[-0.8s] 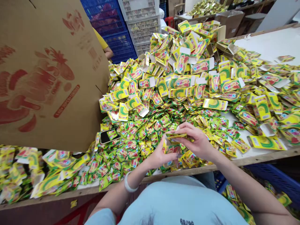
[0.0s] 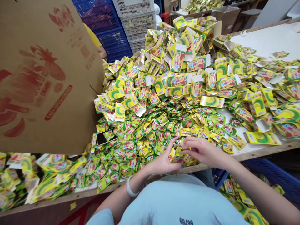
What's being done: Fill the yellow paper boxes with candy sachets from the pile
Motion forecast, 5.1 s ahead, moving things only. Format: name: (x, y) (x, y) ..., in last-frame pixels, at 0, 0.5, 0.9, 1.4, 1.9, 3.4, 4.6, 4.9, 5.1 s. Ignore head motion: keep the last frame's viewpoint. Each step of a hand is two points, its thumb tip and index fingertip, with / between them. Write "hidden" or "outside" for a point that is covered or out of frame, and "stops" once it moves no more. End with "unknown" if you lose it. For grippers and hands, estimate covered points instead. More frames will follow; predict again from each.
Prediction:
yellow paper box: (175, 155) (176, 159) (179, 161) (210, 135) hidden hidden hidden hidden hidden
yellow paper box: (120, 111) (120, 111) (120, 111) (120, 111) (120, 111) (116, 107) (154, 135) (173, 145) (173, 147)
bunch of yellow candy sachets: hidden hidden hidden hidden (181, 130) (188, 136) (196, 140) (191, 131) (178, 141)
left hand: (183, 168)/(178, 138) (184, 174)/(180, 143) (185, 177)/(183, 144) (182, 159)/(180, 133) (174, 137)/(178, 131) (128, 110)/(126, 99) (164, 138)/(164, 133) (182, 155)/(181, 149) (185, 157)/(180, 139)
right hand: (183, 151)/(182, 155) (183, 156)/(183, 163) (184, 160)/(182, 167) (223, 136)/(218, 138) (186, 134)/(182, 132) (188, 139)/(187, 138) (196, 140)/(197, 141) (191, 135)/(189, 132) (185, 143)/(177, 140)

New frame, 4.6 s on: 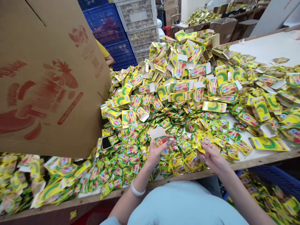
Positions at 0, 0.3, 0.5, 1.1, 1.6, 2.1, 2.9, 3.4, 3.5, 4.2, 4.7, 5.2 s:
yellow paper box: (159, 138) (178, 149) (177, 150) (180, 153) (183, 162) (187, 172) hidden hidden hidden hidden hidden hidden
bunch of yellow candy sachets: (201, 144) (195, 135) (182, 144) (185, 147) hidden hidden hidden hidden hidden hidden hidden hidden
bunch of yellow candy sachets: hidden hidden hidden hidden hidden hidden hidden (190, 131) (178, 139) (193, 145) (174, 143) (180, 149)
left hand: (169, 142)/(168, 137) (187, 159)/(186, 153) (189, 161)/(184, 143) (188, 163)/(184, 140) (187, 174)/(187, 146) (194, 186)/(186, 149) (160, 150)/(161, 146) (171, 143)/(170, 137) (170, 142)/(170, 139) (168, 158)/(169, 149) (167, 144)/(169, 150) (165, 142)/(170, 140)
right hand: (201, 144)/(201, 145) (195, 139)/(193, 136) (189, 146)/(181, 144) (189, 150)/(181, 150) (188, 159)/(187, 163) (199, 177)/(190, 174) (229, 117)/(231, 111) (195, 137)/(193, 136) (184, 144)/(183, 142) (194, 149)/(195, 146) (178, 148)/(179, 145) (178, 154)/(178, 145)

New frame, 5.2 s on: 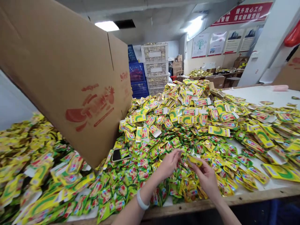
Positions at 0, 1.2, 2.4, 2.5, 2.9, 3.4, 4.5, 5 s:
yellow paper box: hidden (183, 166) (185, 173) (186, 174) (182, 172) stops
bunch of green candy sachets: hidden hidden hidden hidden hidden (199, 158) (191, 156) (206, 148)
left hand: (179, 153)/(183, 153) (193, 177)/(193, 166) unknown
right hand: (192, 164)/(191, 159) (193, 159)/(192, 158) (189, 176)/(184, 180) (189, 176)/(185, 180) (192, 163)/(191, 162) (202, 153)/(200, 155) (189, 158)/(188, 161) (203, 150)/(201, 149)

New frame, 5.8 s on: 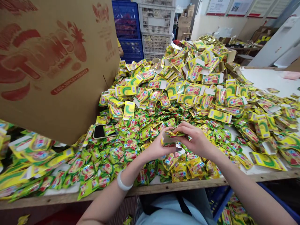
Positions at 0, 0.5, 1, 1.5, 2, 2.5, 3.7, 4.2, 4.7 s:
yellow paper box: (169, 139) (168, 142) (171, 147) (172, 142) (157, 148) stops
yellow paper box: hidden hidden hidden hidden hidden hidden (159, 99) (181, 138) (181, 145)
bunch of yellow candy sachets: hidden hidden hidden hidden (200, 153) (208, 149) (207, 148) (210, 133) (190, 143)
left hand: (180, 150)/(174, 130) (178, 155)/(172, 128) (176, 162)/(174, 131) (175, 146)/(170, 127) (194, 150)/(197, 147) (200, 142)/(201, 141) (163, 104)/(155, 97) (191, 152)/(184, 132) (191, 160)/(185, 130)
right hand: (175, 137)/(171, 135) (176, 142)/(171, 141) (176, 146)/(173, 151) (192, 152)/(194, 145) (201, 162)/(200, 157) (212, 154)/(211, 155) (206, 152)/(204, 149) (208, 138)/(208, 135) (193, 150)/(188, 148)

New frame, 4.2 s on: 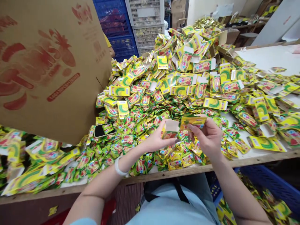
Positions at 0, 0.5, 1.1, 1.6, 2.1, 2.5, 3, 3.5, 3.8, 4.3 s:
yellow paper box: (170, 130) (171, 136) (163, 125) (164, 134) (164, 143) stops
yellow paper box: (123, 108) (123, 108) (123, 108) (123, 108) (123, 108) (123, 108) (123, 110) (138, 110) (168, 126) (168, 130)
bunch of yellow candy sachets: (193, 122) (178, 133) hidden hidden hidden hidden hidden hidden hidden hidden
bunch of yellow candy sachets: hidden hidden hidden hidden (189, 129) (185, 129) (191, 135) (197, 117) (179, 112) (175, 127)
left hand: (178, 142)/(173, 124) (179, 149)/(175, 122) (168, 133)/(167, 115) (185, 136)/(184, 131) (189, 143)/(188, 129) (185, 137)/(179, 133) (118, 113)/(126, 107) (137, 108)/(138, 100) (176, 136)/(173, 112) (176, 141)/(172, 111)
right hand: (190, 127)/(191, 124) (180, 139)/(175, 139) (194, 136)/(192, 132) (199, 140)/(204, 142) (193, 127)/(198, 128) (183, 133)/(186, 124) (193, 133)/(191, 131) (194, 121)/(197, 120) (179, 118)/(180, 115) (177, 130)/(176, 126)

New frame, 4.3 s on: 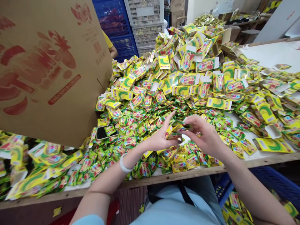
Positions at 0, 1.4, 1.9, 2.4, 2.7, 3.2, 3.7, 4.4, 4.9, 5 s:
yellow paper box: (173, 133) (167, 128) stops
yellow paper box: (181, 91) (181, 91) (181, 91) (181, 91) (183, 89) (187, 115) (174, 123) (178, 137) (180, 140) (179, 142)
bunch of yellow candy sachets: hidden (206, 118) (218, 119) (199, 118) (204, 121) (194, 124) (204, 131) (191, 129) (186, 132) hidden
left hand: (181, 143)/(176, 112) (193, 136)/(191, 124) (190, 114)/(190, 115) (199, 118)/(198, 113) (184, 96)/(184, 91) (182, 105)/(183, 106) (185, 127)/(189, 125) (190, 146)/(183, 115) unknown
right hand: (183, 132)/(181, 128) (201, 118)/(207, 114) (219, 116)/(219, 120) (199, 121)/(206, 120) (203, 122)/(202, 124) (195, 128)/(189, 123) (201, 135)/(197, 131) (194, 134)/(188, 127) (189, 139)/(189, 142) (189, 143)/(191, 149)

